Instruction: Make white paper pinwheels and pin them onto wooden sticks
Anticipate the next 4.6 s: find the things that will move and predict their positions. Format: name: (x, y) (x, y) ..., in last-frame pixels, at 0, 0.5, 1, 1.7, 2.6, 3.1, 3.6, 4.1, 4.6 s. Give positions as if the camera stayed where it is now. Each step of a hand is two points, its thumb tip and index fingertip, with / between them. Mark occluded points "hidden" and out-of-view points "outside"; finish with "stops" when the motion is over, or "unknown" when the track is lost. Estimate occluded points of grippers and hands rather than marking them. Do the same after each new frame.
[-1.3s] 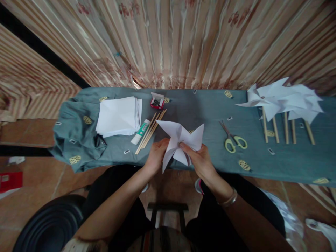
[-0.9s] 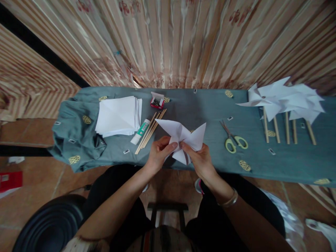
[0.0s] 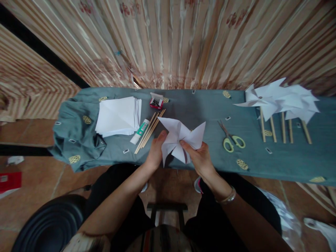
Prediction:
left hand: (167, 131)/(172, 143) (183, 144)/(178, 145) (183, 141)/(176, 146) stops

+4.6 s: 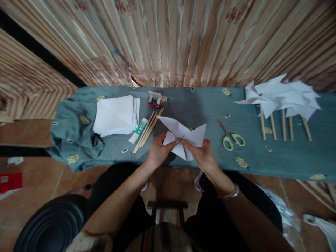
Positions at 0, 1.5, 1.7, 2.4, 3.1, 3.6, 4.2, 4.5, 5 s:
white paper pinwheel on a wooden stick: (180, 139) (180, 138) (179, 138) (180, 138) (184, 138) (178, 148) stops
left hand: (180, 140)/(176, 143) (181, 139)/(176, 141) (181, 139)/(176, 141) (181, 140)/(177, 143) (182, 145)/(179, 148) (180, 156)/(176, 167) (179, 183)/(175, 177) (175, 183)/(177, 183) (176, 185)/(180, 183)

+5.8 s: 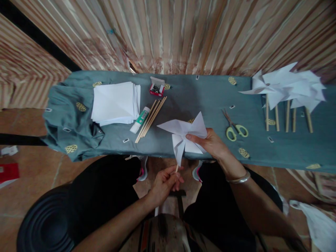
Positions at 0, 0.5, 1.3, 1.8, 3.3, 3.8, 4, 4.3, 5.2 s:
white paper pinwheel on a wooden stick: (185, 136) (189, 130) (193, 128) (191, 128) (188, 128) (187, 128) (187, 128) (187, 127) (178, 109)
left hand: (182, 172)/(184, 169) (192, 139)/(186, 136) (194, 131)/(187, 134) (193, 130)/(186, 134) (190, 129)/(182, 135) (191, 130)/(183, 136) (191, 130)/(183, 136) (189, 128)/(183, 132) (175, 113)/(173, 111)
right hand: (185, 137)/(186, 138) (188, 132)/(190, 133) (192, 131)/(195, 131) (192, 129)/(192, 132) (188, 129)/(192, 132) (187, 131)/(192, 133) (187, 131)/(192, 133) (190, 127)/(192, 128) (229, 114)/(214, 113)

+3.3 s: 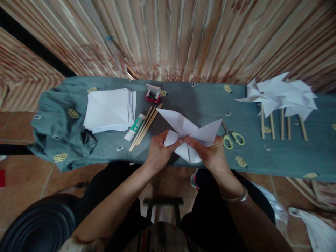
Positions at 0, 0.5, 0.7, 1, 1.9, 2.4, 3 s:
white paper pinwheel on a wooden stick: (184, 137) (183, 138) (182, 138) (183, 137) (173, 117) (181, 115) (184, 113)
left hand: (185, 139)/(177, 145) (186, 140)/(178, 146) (186, 140)/(179, 145) (185, 138)/(179, 142) (171, 122)/(168, 120) (191, 131)/(183, 126) (196, 131)/(189, 125)
right hand: (184, 139)/(188, 141) (183, 141)/(188, 142) (183, 141)/(188, 143) (185, 137)/(188, 138) (225, 123)/(210, 123) (206, 131)/(193, 125) (207, 130)/(200, 123)

